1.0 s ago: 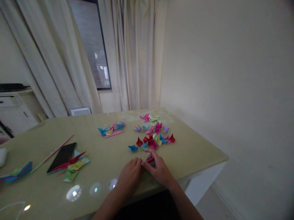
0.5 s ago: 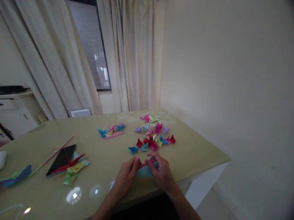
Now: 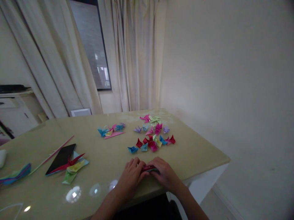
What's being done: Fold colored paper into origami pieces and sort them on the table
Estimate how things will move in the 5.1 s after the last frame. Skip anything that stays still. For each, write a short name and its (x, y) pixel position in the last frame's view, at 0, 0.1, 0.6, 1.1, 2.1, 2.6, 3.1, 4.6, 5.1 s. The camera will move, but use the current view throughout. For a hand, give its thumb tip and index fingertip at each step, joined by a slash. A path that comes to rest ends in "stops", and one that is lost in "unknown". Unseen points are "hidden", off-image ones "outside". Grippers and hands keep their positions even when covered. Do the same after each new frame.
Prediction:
stack of folded paper planes: (150, 169) (150, 169) (154, 166) (152, 166) (151, 170) (150, 170) (157, 165) (154, 168) (154, 168)
left hand: (147, 172)/(146, 167) (146, 175)/(145, 169) (146, 171)/(147, 168) (141, 172)/(144, 165) (142, 174)/(142, 172) (135, 173)/(134, 176) (79, 170)/(73, 168) unknown
right hand: (149, 172)/(146, 167) (149, 171)/(147, 167) (147, 173)/(149, 156) (146, 180)/(149, 157) (145, 170)/(149, 170) (150, 167)/(156, 166) (157, 162)/(159, 153) (161, 139)/(160, 137) (127, 162)/(127, 161)

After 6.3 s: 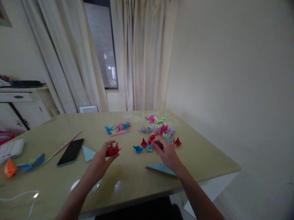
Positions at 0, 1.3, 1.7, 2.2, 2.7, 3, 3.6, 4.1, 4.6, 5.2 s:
red origami crane: (113, 150) (154, 131) (151, 129) stops
light blue paper plane: (89, 154) (105, 155) (113, 155) (126, 156) (134, 151) (156, 159) (157, 163) (160, 160) stops
pink paper plane: (120, 133) (120, 133) (120, 133) (120, 133) (120, 133) (120, 133) (123, 134) (125, 135) (125, 131) (143, 115)
left hand: (116, 154)/(114, 143) (105, 163)/(106, 162) (107, 160)/(110, 155) (127, 158)/(127, 151) (136, 163)/(139, 159) (148, 170)/(151, 158) (130, 135)/(131, 135) (125, 134)/(124, 136) (125, 132)/(125, 134) (143, 117)/(142, 119)
right hand: (152, 143)/(152, 144) (156, 124)/(155, 123) (138, 141)/(137, 139) (133, 158)/(133, 157) (137, 158)/(135, 154) (155, 156)/(152, 159) (158, 159)/(158, 160) (157, 143)/(157, 144) (144, 123)/(144, 123) (145, 125)/(144, 127)

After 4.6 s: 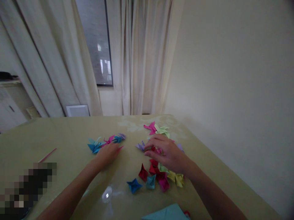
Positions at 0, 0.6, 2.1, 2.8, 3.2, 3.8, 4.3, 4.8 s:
pink paper plane: (117, 149) (144, 142) (171, 208) (161, 200) hidden hidden hidden hidden
yellow origami boat: (104, 149) (104, 149) (104, 149) (115, 148) (138, 158) (135, 171) stops
small blue origami crane: (118, 139) (118, 139) (118, 139) (118, 139) (118, 139) (118, 139) (119, 138) (139, 148)
left hand: (117, 149)/(117, 151) (143, 142)/(141, 142) (160, 206)/(160, 203) (114, 147)/(112, 151) (138, 154)/(138, 158) (112, 141)/(112, 144) (115, 139)/(116, 141) (136, 148)/(136, 150)
right hand: (145, 154)/(145, 151) (145, 151)/(145, 154) (152, 158)/(152, 155) (151, 151)/(150, 149) (141, 156)/(140, 157) (139, 171)/(139, 170) (137, 161)/(135, 157) (141, 151)/(140, 151)

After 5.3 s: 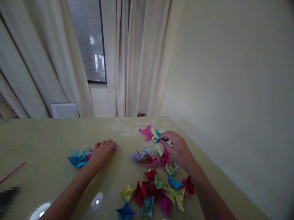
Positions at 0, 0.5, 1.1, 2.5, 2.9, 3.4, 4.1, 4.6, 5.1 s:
small blue origami crane: (158, 137) (159, 148) hidden (156, 145) stops
lavender origami crane: (115, 147) (117, 153) (133, 155) (150, 148) (150, 148) (150, 148) hidden hidden hidden
magenta origami crane: (89, 156) (89, 156) (89, 156) (120, 152) (134, 172) (133, 169) (134, 163) stops
pale blue origami crane: (79, 153) (79, 153) (79, 153) (79, 153) (79, 153) (88, 156) (99, 161) (132, 158) (148, 150)
left hand: (113, 148)/(116, 144) (114, 153)/(117, 154) (129, 150)/(129, 154) (127, 157)/(127, 152) (139, 184)/(146, 161) (99, 149)/(94, 139) (100, 155)/(105, 151) (135, 156)/(135, 155) (85, 159)/(84, 152)
right hand: (161, 141)/(159, 140) (161, 147)/(161, 149) (141, 156)/(140, 146) (148, 149)/(147, 132) (136, 178)/(133, 174) (139, 162)/(136, 163) (142, 161)/(140, 160) (135, 161)/(134, 157) (152, 149)/(150, 150)

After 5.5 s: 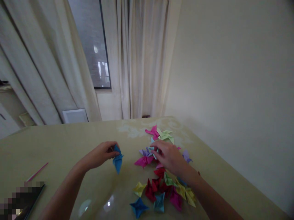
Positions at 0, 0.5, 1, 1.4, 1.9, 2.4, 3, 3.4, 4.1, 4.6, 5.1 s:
bright blue origami crane: (118, 159) (186, 177) (214, 168) (211, 169) (207, 168) (207, 169) (204, 168) stops
left hand: (121, 154)/(118, 156) (145, 163)/(144, 152) (116, 184)/(111, 190) (111, 187)/(106, 199) (114, 192)/(113, 201) (114, 194)/(114, 203) (115, 195)/(115, 203) (115, 195)/(114, 205) stops
right hand: (152, 152)/(149, 148) (165, 145)/(163, 144) (203, 154)/(199, 150) (200, 156)/(198, 153) stops

